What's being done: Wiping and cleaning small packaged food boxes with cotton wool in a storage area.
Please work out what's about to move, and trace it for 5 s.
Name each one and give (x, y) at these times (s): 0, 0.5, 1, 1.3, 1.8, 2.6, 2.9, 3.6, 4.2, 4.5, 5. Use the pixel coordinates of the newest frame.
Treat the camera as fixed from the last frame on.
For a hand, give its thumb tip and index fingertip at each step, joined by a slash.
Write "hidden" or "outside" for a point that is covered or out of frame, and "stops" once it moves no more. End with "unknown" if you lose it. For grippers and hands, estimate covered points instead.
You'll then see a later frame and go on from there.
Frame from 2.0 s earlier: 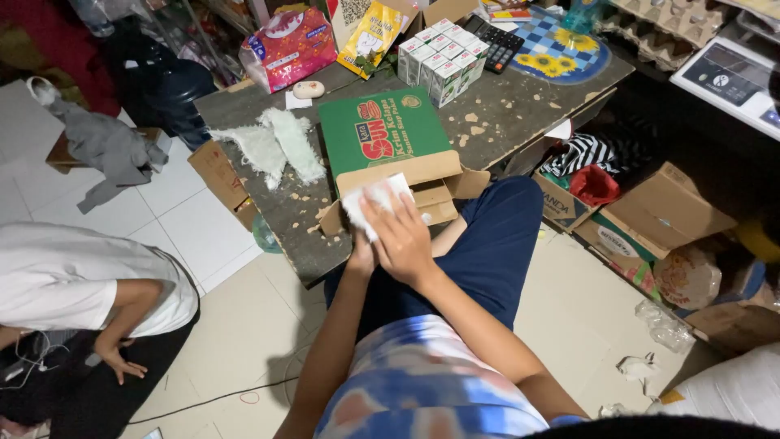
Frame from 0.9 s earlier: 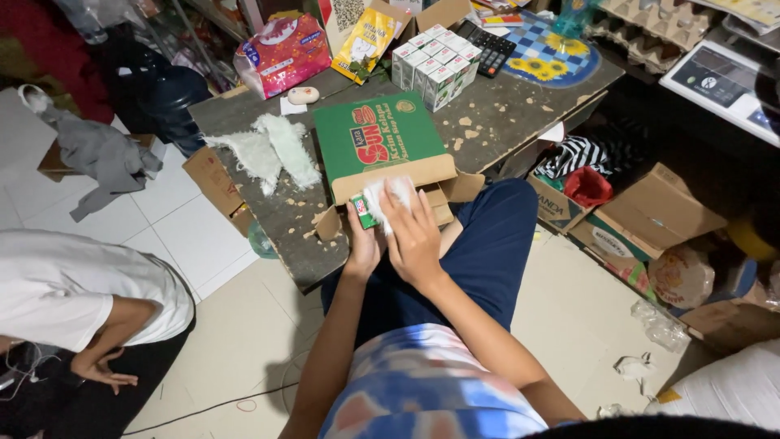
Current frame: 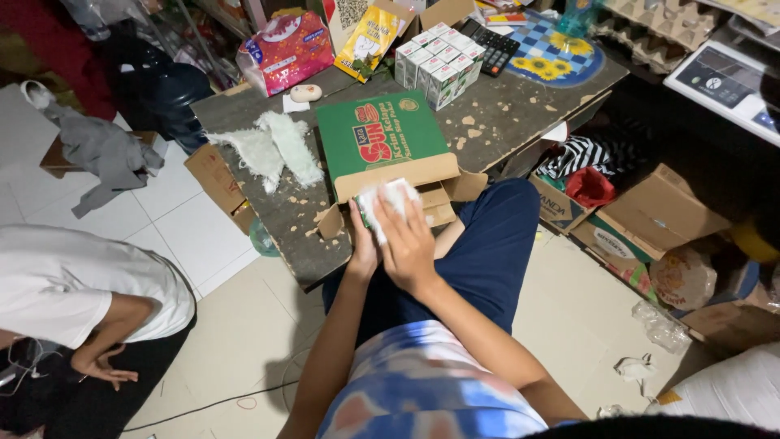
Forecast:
white cotton wool pad: (388, 204) (384, 204) (382, 207) (396, 201) (387, 205) (400, 205) (396, 214) (397, 222) (412, 208) stops
small white and green carton: (370, 215) (371, 213) (371, 211) (371, 210) (372, 214) (373, 220) (384, 235) (398, 226) stops
left hand: (350, 200)/(362, 192) (352, 214)/(365, 197) (348, 211)/(372, 198) (349, 204)/(376, 189) (344, 209)/(367, 198) (349, 214)/(373, 199) (385, 229)/(383, 207) (386, 241)/(392, 212) (394, 239)/(401, 202) stops
right hand: (377, 235)/(372, 202) (374, 235)/(367, 206) (369, 237)/(363, 209) (385, 224)/(379, 194) (377, 236)/(372, 205) (388, 233)/(383, 198) (404, 235)/(387, 209) (398, 246)/(380, 219) (413, 233)/(399, 205) (410, 237)/(395, 210) (413, 230)/(399, 203)

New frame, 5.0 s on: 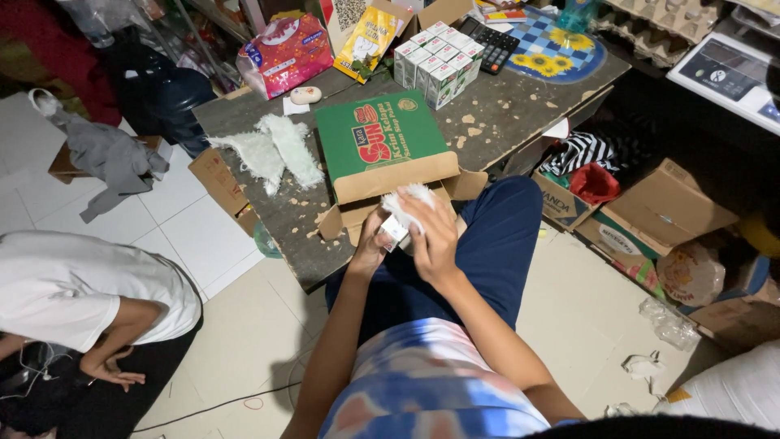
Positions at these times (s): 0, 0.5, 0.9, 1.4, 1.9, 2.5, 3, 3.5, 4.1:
white cotton wool pad: (409, 204) (419, 203) (400, 222) (400, 220) (383, 225) (397, 204) (389, 220) (402, 209) (401, 232)
small white and green carton: (396, 227) (407, 228) (406, 217) (399, 227) (384, 205) (393, 228) (397, 206) (394, 234) (405, 217)
left hand: (392, 237)/(401, 201) (421, 256)/(409, 197) (413, 253)/(398, 183) (416, 257)/(403, 191) (402, 234)/(369, 185) (413, 241)/(383, 193) (409, 241)/(385, 191) (412, 249)/(385, 197) (411, 255)/(395, 196)
right hand: (412, 227)/(397, 201) (425, 220)/(405, 199) (404, 241)/(391, 224) (404, 244)/(388, 224) (372, 251)/(360, 231) (395, 225)/(386, 199) (387, 242)/(374, 220) (401, 229)/(392, 205) (384, 253)/(374, 227)

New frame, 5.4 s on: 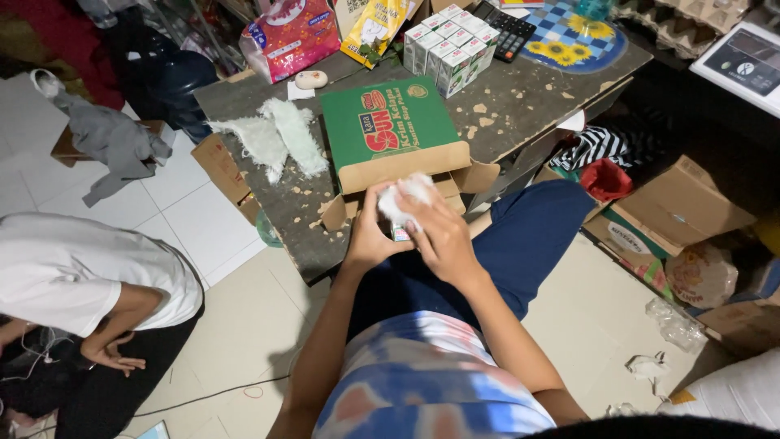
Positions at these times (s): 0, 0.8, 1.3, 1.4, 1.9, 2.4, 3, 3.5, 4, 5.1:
white cotton wool pad: (407, 198) (412, 198) (410, 204) (403, 220) (419, 212) (411, 204) (418, 221) (414, 215) (402, 221) (431, 217)
small white and green carton: (402, 224) (404, 221) (405, 224) (411, 204) (411, 224) (406, 227) (412, 222) (414, 230) (413, 211) (419, 229)
left hand: (418, 241)/(392, 183) (423, 241)/(394, 183) (425, 247)/(403, 181) (420, 246)/(399, 181) (421, 255)/(406, 187) (424, 253)/(408, 188) (419, 255)/(410, 187) (424, 258)/(411, 190) (412, 258)/(403, 187) (402, 219)/(408, 212)
right hand: (404, 219)/(394, 197) (413, 217)/(399, 197) (416, 225)/(399, 210) (412, 238)/(394, 225) (428, 228)/(413, 220) (414, 224)/(400, 209) (429, 235)/(406, 227) (426, 234)/(411, 231) (407, 257)/(389, 232) (428, 208)/(419, 202)

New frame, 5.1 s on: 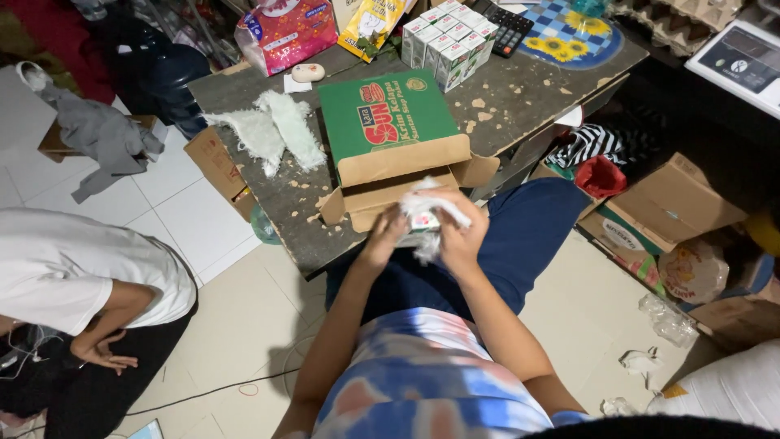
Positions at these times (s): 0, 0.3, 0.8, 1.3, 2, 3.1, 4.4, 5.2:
white cotton wool pad: (435, 212) (444, 203) (419, 196) (417, 204) (403, 208) (405, 214) (426, 227) (418, 212)
small white and green carton: (422, 224) (427, 227) (407, 215) (399, 215) (406, 192) (397, 200) (397, 213) (396, 221)
left hand: (404, 215)/(409, 208) (419, 208)/(424, 222) (396, 204)/(403, 195) (389, 195)/(393, 189) (375, 186)/(388, 184) (391, 193)/(399, 176) (386, 199)/(397, 190) (392, 205)/(400, 189)
right hand: (433, 202)/(424, 197) (452, 211)/(435, 195) (426, 218)/(406, 186) (422, 215)/(407, 191) (396, 229)/(383, 205) (391, 228)/(374, 209) (430, 249)/(414, 221) (411, 240)/(397, 201)

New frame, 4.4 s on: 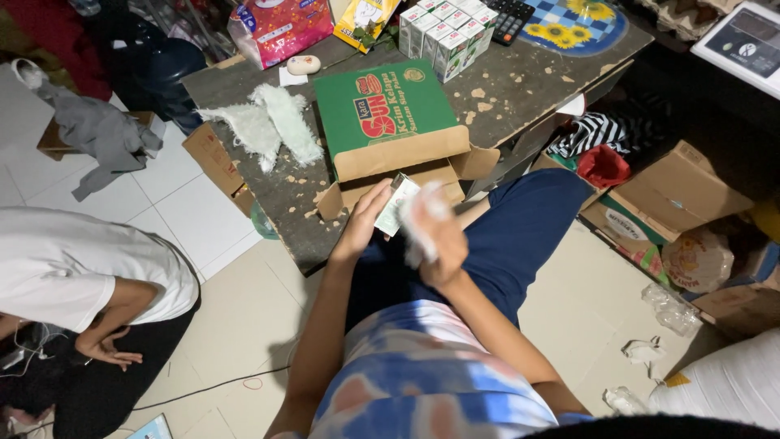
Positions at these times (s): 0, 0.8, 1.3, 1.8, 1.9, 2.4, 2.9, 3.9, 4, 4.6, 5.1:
white cotton wool pad: (424, 219) (416, 205) (418, 200) (417, 208) (416, 208) (392, 238) (421, 214) (428, 251) (449, 247) (494, 155) (505, 135)
small white and green carton: (396, 205) (395, 214) (393, 215) (396, 213) (396, 213) (401, 202) (396, 211) (377, 215) (363, 216) (291, 258) (300, 259)
left hand: (385, 191)/(396, 182) (390, 197)/(399, 181) (389, 196)/(398, 184) (389, 202)/(399, 185) (390, 200)/(399, 184) (380, 189)/(389, 180) (379, 196)/(401, 198) (366, 204)/(376, 191) (358, 217)/(342, 190) (292, 263)/(286, 237) (306, 266)/(282, 236)
right hand: (429, 243)/(412, 214) (409, 233)/(395, 194) (405, 236)/(395, 195) (413, 236)/(395, 201) (407, 239)/(394, 202) (396, 261)/(378, 237) (416, 238)/(407, 205) (456, 253)/(421, 250) (450, 228)/(443, 237) (484, 139)/(457, 114) (468, 120)/(460, 118)

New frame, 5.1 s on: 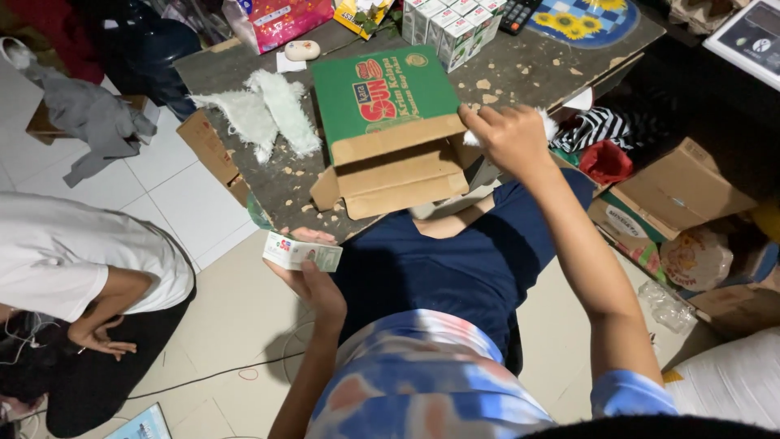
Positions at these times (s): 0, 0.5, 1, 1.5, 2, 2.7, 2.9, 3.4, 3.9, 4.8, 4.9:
white cotton wool pad: (512, 132) (498, 80) (500, 91) (500, 97) (504, 94) (504, 100) (504, 102) (503, 102) (502, 124) (466, 53) (488, 73)
small white and green carton: (302, 254) (316, 217) (380, 126) (376, 126) hidden hidden hidden hidden hidden hidden hidden
green Sun Kara cardboard box: (386, 112) (373, 95) (375, 99) (375, 101) (378, 99) (380, 101) (379, 101) (378, 102) (381, 109) stops
left hand: (307, 261)/(284, 230) (355, 226)/(299, 192) (409, 133)/(361, 134) (388, 115)/(353, 130) (382, 137)/(376, 128) (364, 126)/(362, 135) (385, 128)/(378, 135) (376, 129)/(372, 123) (386, 145)/(384, 141) (419, 231)/(417, 203) (411, 226)/(410, 202)
right hand: (475, 115)/(467, 113) (477, 68)/(467, 66) (474, 83)/(468, 75) (475, 91)/(465, 79) (477, 88)/(463, 74) (475, 93)/(460, 79) (476, 94)/(459, 79) (475, 94)/(460, 81) (474, 115)/(454, 108) (476, 59)/(462, 22) (484, 53)/(472, 35)

